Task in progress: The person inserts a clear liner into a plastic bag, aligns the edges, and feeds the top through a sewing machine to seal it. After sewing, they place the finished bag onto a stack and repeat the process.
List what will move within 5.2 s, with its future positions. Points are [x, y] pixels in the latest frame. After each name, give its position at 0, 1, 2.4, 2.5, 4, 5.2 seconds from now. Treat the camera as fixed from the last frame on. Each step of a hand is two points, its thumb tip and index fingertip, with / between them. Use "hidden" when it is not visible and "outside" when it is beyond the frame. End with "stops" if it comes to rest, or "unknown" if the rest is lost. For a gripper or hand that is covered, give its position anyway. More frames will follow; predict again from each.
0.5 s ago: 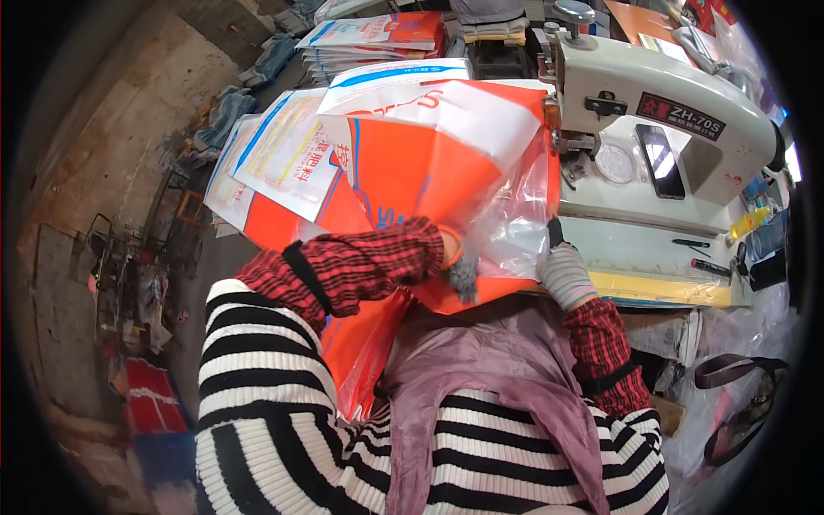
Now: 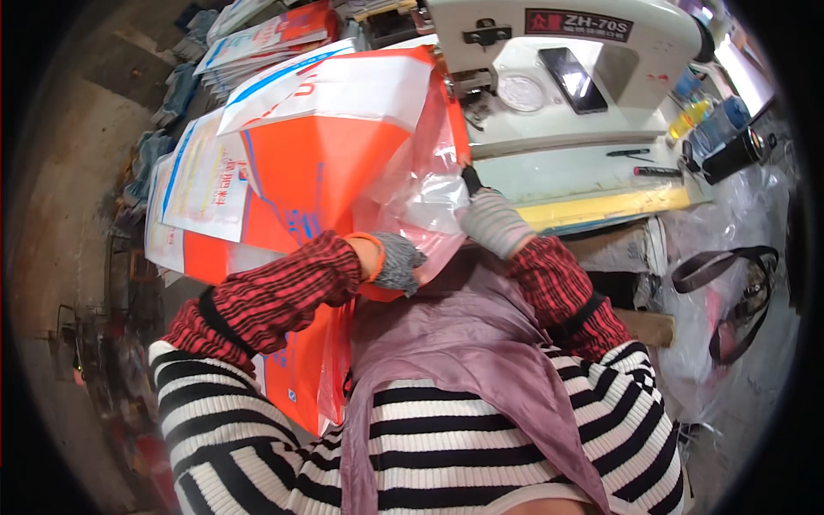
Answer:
orange and white woven bag with clear liner: [341, 161] [352, 154] [384, 118] [387, 115] [346, 143] [347, 120]
left hand: [415, 281]/[409, 268] [446, 303]/[431, 285] [429, 275]/[431, 271] [434, 268]/[441, 262] [421, 228]/[407, 221] [476, 242]/[473, 242]
right hand: [471, 219]/[477, 218] [478, 223]/[482, 223] [466, 205]/[470, 203] [465, 189]/[469, 190] [458, 254]/[475, 228] [466, 204]/[476, 196]

